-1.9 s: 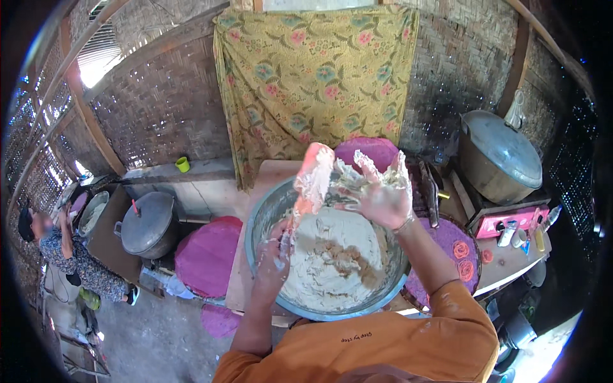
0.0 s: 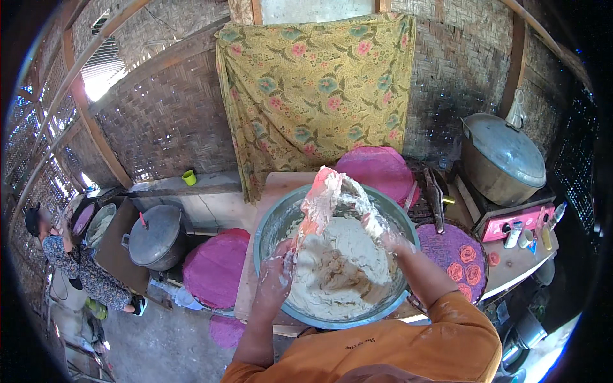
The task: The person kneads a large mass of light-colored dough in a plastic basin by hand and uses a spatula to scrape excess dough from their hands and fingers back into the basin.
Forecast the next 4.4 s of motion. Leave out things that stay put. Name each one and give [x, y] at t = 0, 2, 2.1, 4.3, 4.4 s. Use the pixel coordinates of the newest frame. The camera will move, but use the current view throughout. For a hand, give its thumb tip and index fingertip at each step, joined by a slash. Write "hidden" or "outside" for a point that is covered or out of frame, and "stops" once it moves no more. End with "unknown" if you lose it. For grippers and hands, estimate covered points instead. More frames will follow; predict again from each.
orange-pink spatula: [313, 213] [349, 222] [351, 222] [316, 231] [316, 231]
left hand: [292, 253]/[295, 243] [314, 259]/[318, 245] [318, 263]/[323, 248] [290, 275]/[296, 264] [292, 276]/[297, 264]
right hand: [366, 224]/[350, 208] [361, 197]/[332, 204] [361, 195]/[330, 203] unknown

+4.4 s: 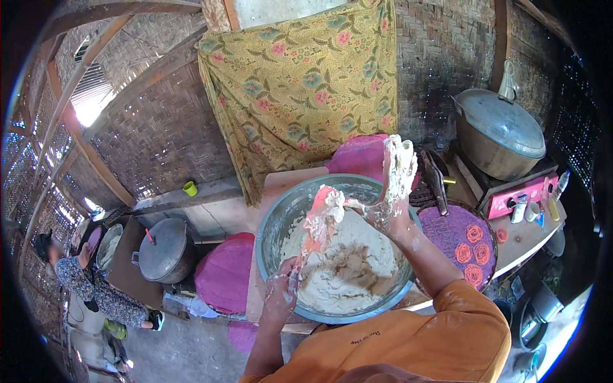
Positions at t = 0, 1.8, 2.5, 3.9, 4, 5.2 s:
orange-pink spatula: [316, 227] [296, 221] [339, 241] [346, 210] [346, 212] [296, 203]
left hand: [296, 273]/[300, 261] [272, 263]/[275, 255] [306, 275]/[309, 267] [328, 257]/[338, 252] [328, 259]/[341, 256] [289, 249]/[298, 238]

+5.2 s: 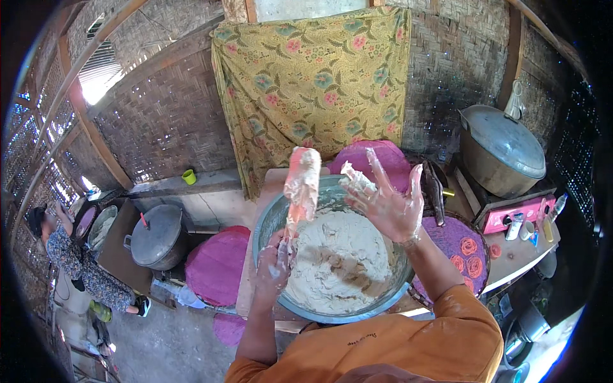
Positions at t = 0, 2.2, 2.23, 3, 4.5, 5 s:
orange-pink spatula: [299, 199] [327, 212] [329, 213] [324, 206] [334, 219] [322, 205]
left hand: [288, 245]/[298, 235] [303, 253]/[308, 245] [305, 254]/[310, 246] [306, 255]/[307, 243] [311, 261]/[317, 256] [306, 251]/[311, 244]
right hand: [420, 164]/[364, 153] [397, 209]/[361, 171] [396, 209]/[361, 172] [419, 156]/[364, 156] [410, 178]/[360, 166] [384, 192]/[337, 213]

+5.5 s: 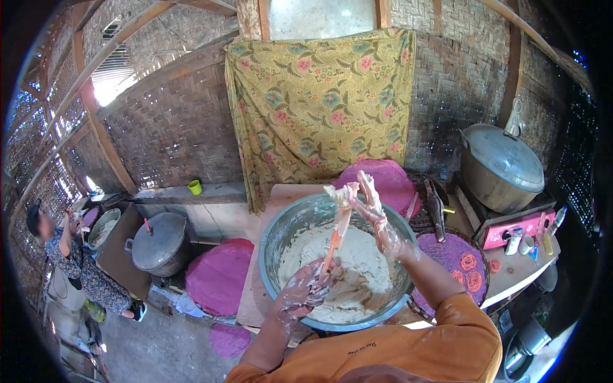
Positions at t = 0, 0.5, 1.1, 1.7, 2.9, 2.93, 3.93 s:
orange-pink spatula: [338, 231] [326, 221] [293, 216] [308, 211] [339, 232] [339, 231] [323, 220]
left hand: [314, 266]/[333, 264] [309, 262]/[315, 256] [282, 253]/[287, 248] [293, 254]/[295, 243] [312, 268]/[316, 262] [312, 268]/[317, 263] [309, 261]/[314, 256]
right hand: [389, 200]/[344, 197] [386, 198]/[351, 184] [343, 264]/[337, 254] [403, 171]/[363, 167] [392, 229]/[366, 182] [395, 224]/[367, 177] [425, 168]/[385, 154]

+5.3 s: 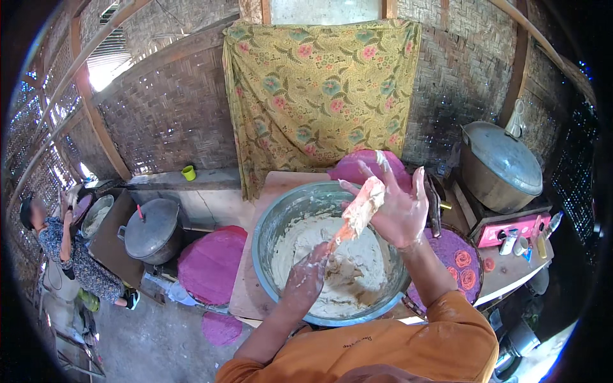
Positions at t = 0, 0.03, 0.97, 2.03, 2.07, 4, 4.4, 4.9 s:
orange-pink spatula: [353, 217] [354, 218] [338, 218] [337, 242] [340, 242] [357, 216] [354, 214] [379, 227]
left hand: [324, 260]/[326, 251] [325, 261]/[328, 253] [310, 258]/[314, 248] [302, 273]/[303, 263] [305, 276]/[307, 266] [326, 252]/[325, 243] [322, 244]/[320, 239] [340, 245]/[338, 238]
right hand: [422, 169]/[378, 154] [423, 170]/[380, 153] [417, 175]/[370, 161] [373, 250]/[358, 227] [373, 248]/[359, 226] [402, 289]/[376, 269] [385, 285]/[366, 265] [375, 283]/[361, 268]

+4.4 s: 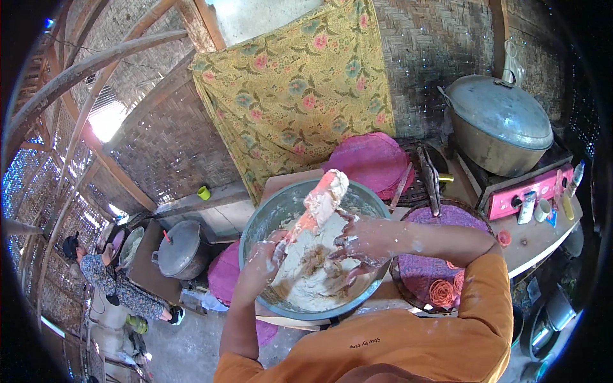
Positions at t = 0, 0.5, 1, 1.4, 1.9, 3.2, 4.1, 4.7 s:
orange-pink spatula: [313, 212] [340, 221] [307, 197] [312, 198] [322, 197] [295, 195] [298, 215] [305, 214]
left hand: [282, 244]/[285, 239] [298, 244]/[301, 237] [282, 241]/[287, 231] [287, 242]/[294, 232] [293, 243]/[298, 233] [284, 242]/[294, 238] [276, 254]/[279, 250] [285, 254]/[287, 246]
right hand: [352, 279]/[332, 260] [354, 276]/[340, 261] [366, 294]/[330, 271] [356, 289]/[323, 265] [358, 285]/[326, 260] [346, 253]/[329, 221] [348, 255]/[338, 231] [353, 248]/[342, 224]

